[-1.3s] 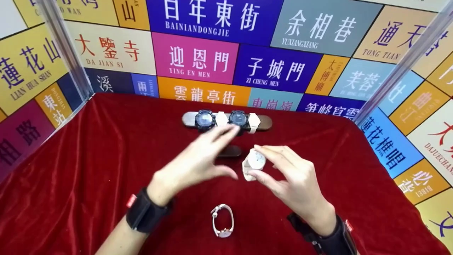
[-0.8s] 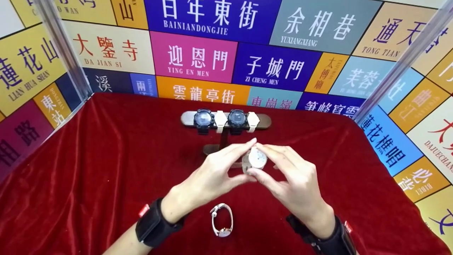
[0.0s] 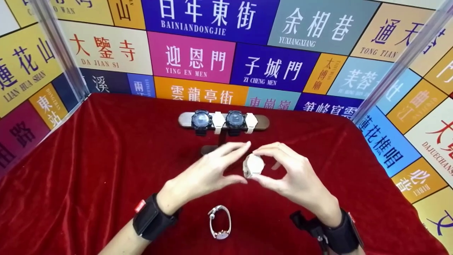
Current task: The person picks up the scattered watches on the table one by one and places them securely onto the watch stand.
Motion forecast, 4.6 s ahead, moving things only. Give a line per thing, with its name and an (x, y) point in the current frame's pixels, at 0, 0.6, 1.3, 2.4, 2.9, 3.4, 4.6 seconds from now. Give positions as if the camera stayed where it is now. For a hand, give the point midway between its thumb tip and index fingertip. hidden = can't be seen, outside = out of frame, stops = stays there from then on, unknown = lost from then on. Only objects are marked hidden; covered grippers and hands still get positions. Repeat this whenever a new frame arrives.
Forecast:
white watch with hexagonal face: (253, 165) (264, 150) (275, 136) (265, 121) stops
white watch with round rose-gold case: (220, 225) (220, 225) (220, 225) (220, 225) (220, 225) (220, 225) (223, 199)
left hand: (252, 158) (197, 118) (195, 116) (196, 117) (195, 116) (196, 123) (221, 201)
right hand: (257, 163) (267, 149) (279, 132) (268, 119) (264, 119) (246, 154) (228, 207)

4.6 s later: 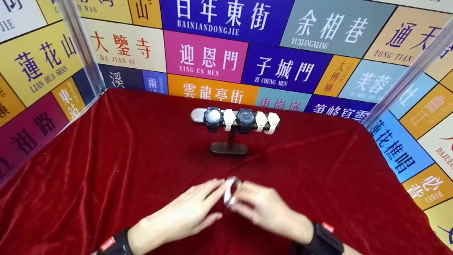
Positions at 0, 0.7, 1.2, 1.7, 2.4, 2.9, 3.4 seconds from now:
white watch with round rose-gold case: (231, 193) (264, 163) (249, 174) (179, 114) (191, 116) (193, 115) hidden
left hand: (229, 195) (258, 164) (251, 168) (188, 113) (197, 113) (200, 112) unknown
right hand: (235, 201) (266, 170) (254, 173) (286, 122) (270, 119) (270, 118) unknown

